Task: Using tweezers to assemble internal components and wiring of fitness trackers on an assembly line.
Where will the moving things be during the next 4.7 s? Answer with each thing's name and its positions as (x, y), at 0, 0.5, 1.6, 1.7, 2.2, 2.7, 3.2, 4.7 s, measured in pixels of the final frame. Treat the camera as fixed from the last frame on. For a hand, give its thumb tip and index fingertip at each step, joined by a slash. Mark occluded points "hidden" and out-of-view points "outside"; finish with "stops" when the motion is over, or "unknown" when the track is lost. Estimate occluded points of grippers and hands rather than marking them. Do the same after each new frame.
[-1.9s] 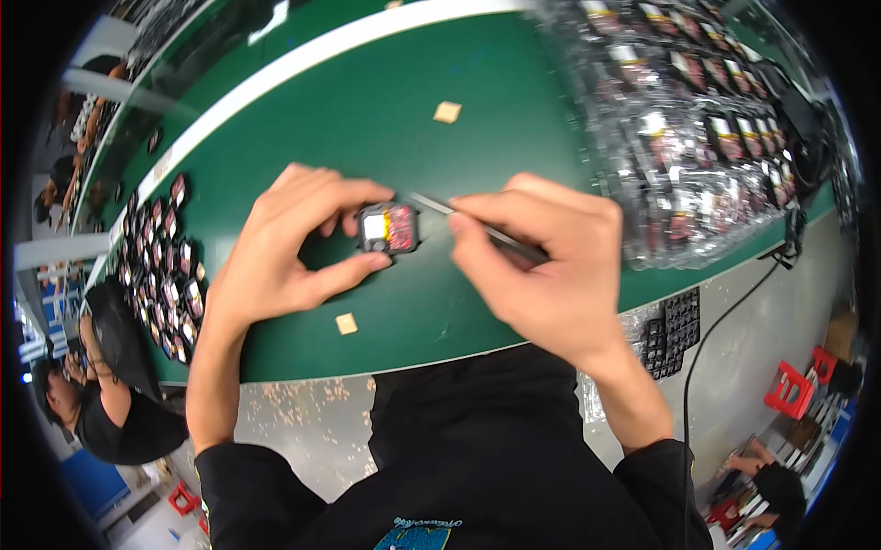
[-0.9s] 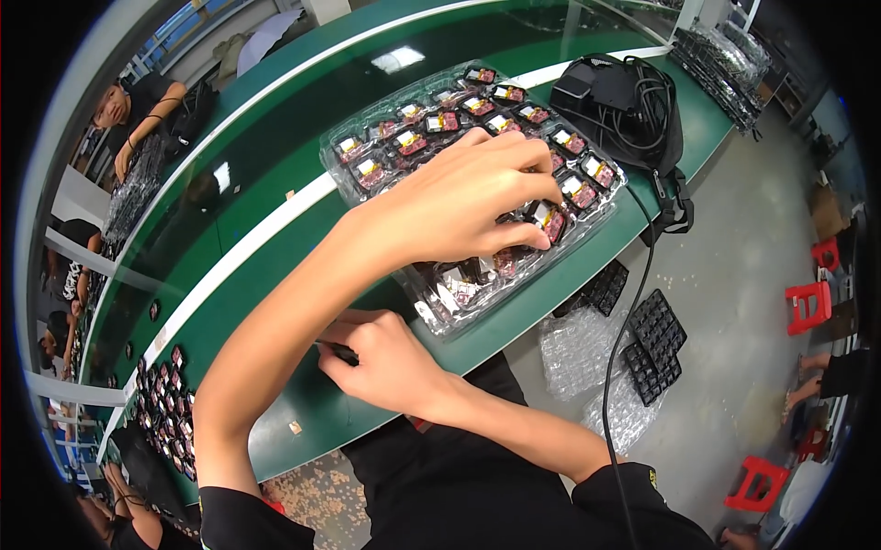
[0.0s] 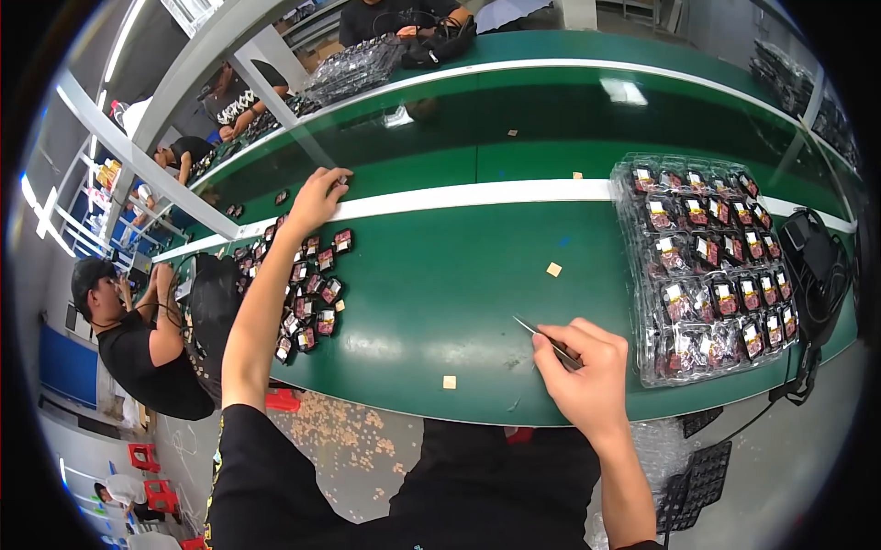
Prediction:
open black fitness tracker with red board: (339, 181) (492, 308) (500, 332) stops
left hand: (347, 187)/(352, 173) (499, 340)/(490, 292) (480, 365)/(504, 316) (482, 365)/(505, 314) (485, 362)/(504, 315) (482, 364)/(502, 317) (473, 359)/(499, 314) (477, 355)/(499, 315)
right hand: (542, 339)/(543, 329) (557, 329)/(560, 322) (547, 347)/(545, 336) (548, 347)/(545, 335) (550, 348)/(542, 328) (551, 350)/(541, 329) (542, 350)/(539, 335) (547, 338)/(549, 328)

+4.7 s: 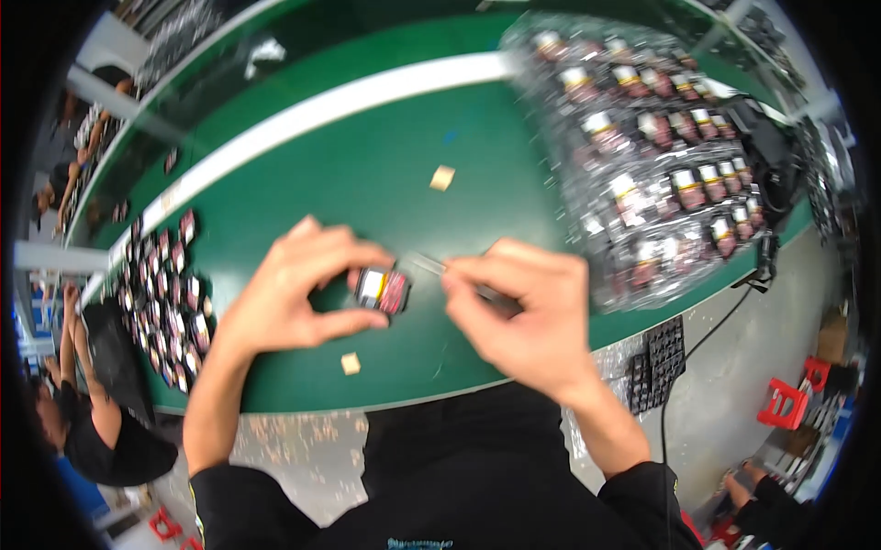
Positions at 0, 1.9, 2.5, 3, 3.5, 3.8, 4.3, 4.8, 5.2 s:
open black fitness tracker with red board: (383, 290) (666, 53) stops
open black fitness tracker with red board: hidden hidden (380, 262) (396, 282) (398, 285) (399, 283) (389, 291) stops
left hand: (376, 319)/(387, 264) (321, 197)/(337, 166) (370, 293)/(375, 231) (391, 325)/(393, 251) (390, 333)/(393, 255) (390, 330)/(390, 251) (379, 345)/(388, 258) (383, 349)/(389, 266) (385, 349)/(389, 272)
right hand: (457, 280)/(456, 268) (464, 273)/(464, 256) (468, 274)/(467, 257) (473, 291)/(463, 273) (462, 289)/(455, 275) (468, 288)/(455, 268) (462, 294)/(446, 280) stops

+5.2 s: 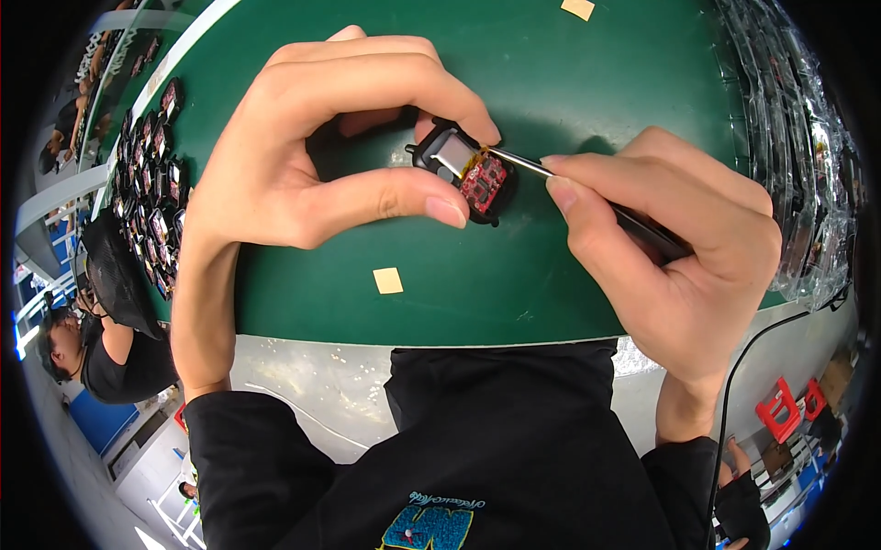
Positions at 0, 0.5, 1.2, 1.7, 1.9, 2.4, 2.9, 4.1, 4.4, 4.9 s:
metal tweezers: (589, 195) (586, 198) (577, 204) (599, 186) (587, 178) (550, 161) (574, 184) (583, 179) (585, 181) (623, 148)
open black fitness tracker with red board: (464, 169) (463, 170) (456, 178) (436, 122) outside hidden hidden hidden hidden hidden
open black fitness tracker with red board: hidden hidden hidden hidden hidden hidden (177, 2) (169, 58) (160, 75) (523, 122)
left hand: (443, 261)/(461, 131) (441, 256)/(458, 129) (428, 252)/(454, 131) (421, 161)/(420, 79) outside unknown
right hand: (574, 191)/(564, 167) (576, 197)/(559, 170) (576, 197)/(562, 177) (582, 171)/(584, 145) (569, 176)/(566, 148) (549, 161)/(539, 141) (562, 181)/(559, 155) (571, 176)/(572, 147) (571, 173)/(574, 145) (615, 144)/(619, 122)

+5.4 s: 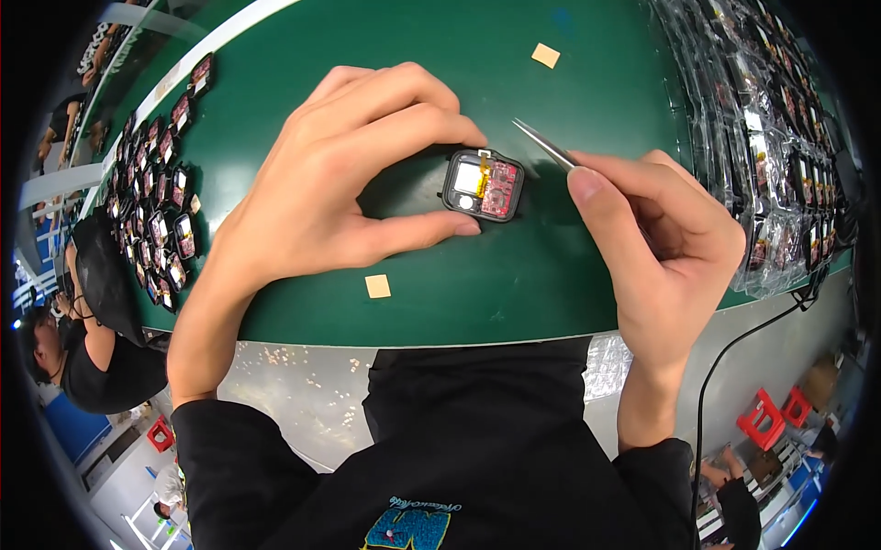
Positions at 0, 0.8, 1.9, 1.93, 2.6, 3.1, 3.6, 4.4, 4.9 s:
metal tweezers: (578, 172) (563, 205) (560, 202) (559, 203) (554, 209) (553, 209) (552, 214) (541, 226) (568, 196)
open black fitness tracker with red board: (483, 186) (471, 188) (468, 179) (467, 180) (453, 193) (454, 194) (455, 194) (448, 202) (447, 194)
left hand: (444, 224)/(471, 143) (439, 243)/(463, 145) (432, 232)/(456, 135) (431, 232)/(454, 135) (417, 245)/(447, 148) (413, 242)/(451, 158) (422, 242)/(453, 158) (413, 250)/(447, 161) (421, 226)/(448, 151)
right hand: (583, 178)/(577, 152) (559, 206)/(552, 188) (552, 206)/(546, 171) (551, 206)/(543, 172) (545, 207)/(535, 187) (542, 208)/(532, 188) (545, 214)/(531, 195) (543, 221)/(527, 202) (560, 191)/(562, 175)

